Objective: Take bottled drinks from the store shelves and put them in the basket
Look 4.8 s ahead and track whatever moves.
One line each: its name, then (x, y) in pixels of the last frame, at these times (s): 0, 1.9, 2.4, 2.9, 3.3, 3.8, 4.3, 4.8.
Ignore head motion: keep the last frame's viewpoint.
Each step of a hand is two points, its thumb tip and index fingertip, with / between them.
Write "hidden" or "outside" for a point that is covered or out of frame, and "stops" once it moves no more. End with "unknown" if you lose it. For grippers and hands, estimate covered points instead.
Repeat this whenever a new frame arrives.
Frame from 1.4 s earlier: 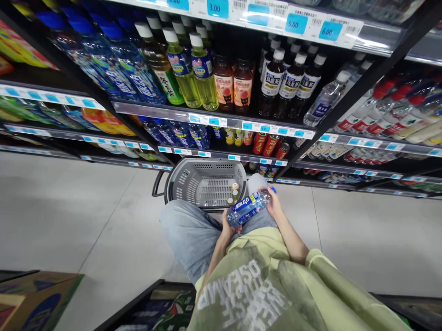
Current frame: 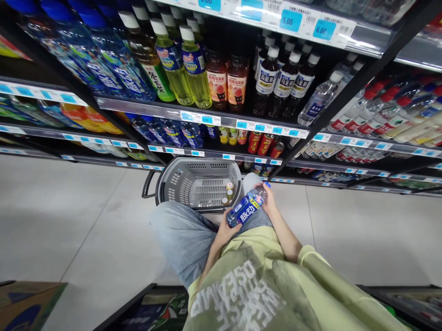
blue-capped sports drink bottle: (247, 207) (237, 206) (231, 204) (225, 202) (217, 186) (206, 198) (212, 202) (211, 201)
left hand: (242, 224)/(234, 209) (222, 206)/(229, 216) unknown
right hand: (262, 183)/(262, 184) (256, 185)/(257, 183) (242, 188)/(248, 187) (225, 189)/(229, 187) (216, 177)/(221, 177) (204, 195)/(205, 193) (217, 204)/(214, 202) (215, 204)/(212, 202)

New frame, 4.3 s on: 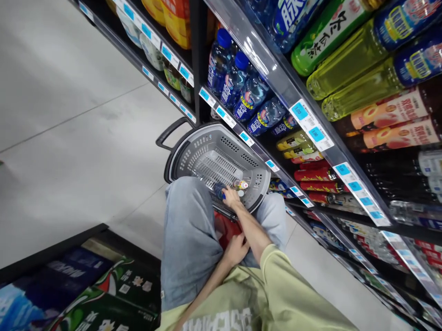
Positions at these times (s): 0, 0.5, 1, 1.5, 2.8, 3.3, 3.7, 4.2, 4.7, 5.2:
red bottle with yellow lettering: (311, 176) (311, 176) (311, 176) (311, 176) (309, 174) (301, 197) (253, 238) (254, 228) stops
right hand: (225, 199)/(222, 193) (223, 198)/(220, 191) (231, 206)/(228, 204) (241, 200)/(238, 198) (321, 170)/(324, 170) (325, 206)/(321, 211) (284, 237)/(280, 238) (290, 223)/(283, 223) (289, 221)/(283, 223) (289, 221)/(285, 227)

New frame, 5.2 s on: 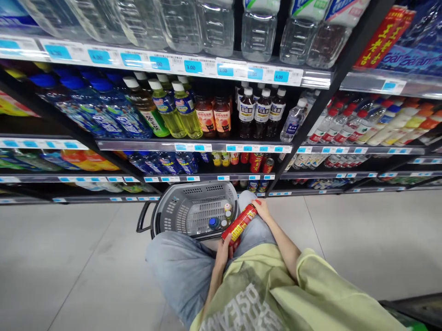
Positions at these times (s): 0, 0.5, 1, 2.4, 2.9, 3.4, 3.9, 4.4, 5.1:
red bottle with yellow lettering: (240, 224) (241, 224) (242, 221) (240, 220) (240, 223) (239, 225) (229, 201) (222, 196) (226, 202)
left hand: (230, 232)/(235, 246) (223, 231)/(231, 250) (235, 236)/(230, 228) (235, 236)/(226, 226) (225, 230)/(232, 245) (221, 232)/(233, 248) (236, 240)/(239, 239) (237, 239)/(240, 237) (233, 237)/(237, 236)
right hand: (252, 201)/(255, 207) (252, 201)/(255, 207) (253, 200)/(254, 203) (252, 199)/(252, 200) (249, 201)/(253, 207) (243, 205)/(251, 209) (229, 193)/(235, 193) (222, 194)/(225, 192) (227, 197)/(227, 199)

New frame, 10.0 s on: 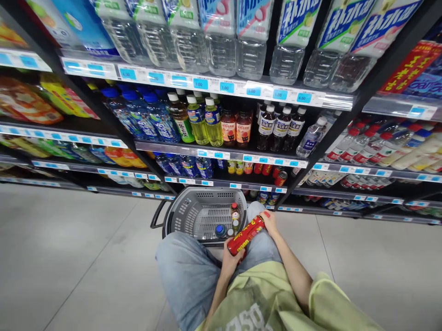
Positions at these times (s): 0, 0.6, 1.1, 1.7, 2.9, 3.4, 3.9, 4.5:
red bottle with yellow lettering: (246, 235) (248, 235) (248, 235) (248, 234) (248, 236) (248, 236) (239, 234) (217, 208)
right hand: (260, 213)/(264, 218) (262, 213)/(265, 218) (262, 213)/(265, 218) (262, 212)/(265, 217) (262, 212)/(266, 218) (260, 213)/(264, 219) (251, 212)/(257, 215) (230, 201)/(233, 199)

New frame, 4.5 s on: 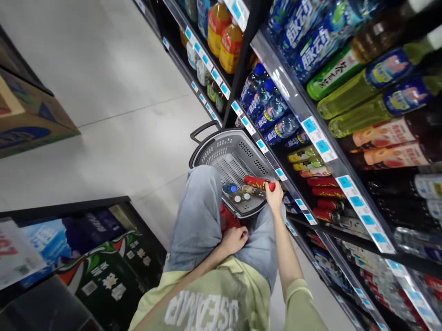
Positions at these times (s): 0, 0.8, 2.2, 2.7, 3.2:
red bottle with yellow lettering: (258, 183) (250, 176) stops
small red-orange drink bottle: (326, 216) (326, 216) (326, 216) (330, 205) (328, 212)
right hand: (267, 183)/(269, 184) (254, 179)/(252, 175) (290, 206)/(297, 199) (324, 204)/(340, 210) (320, 208)/(331, 208)

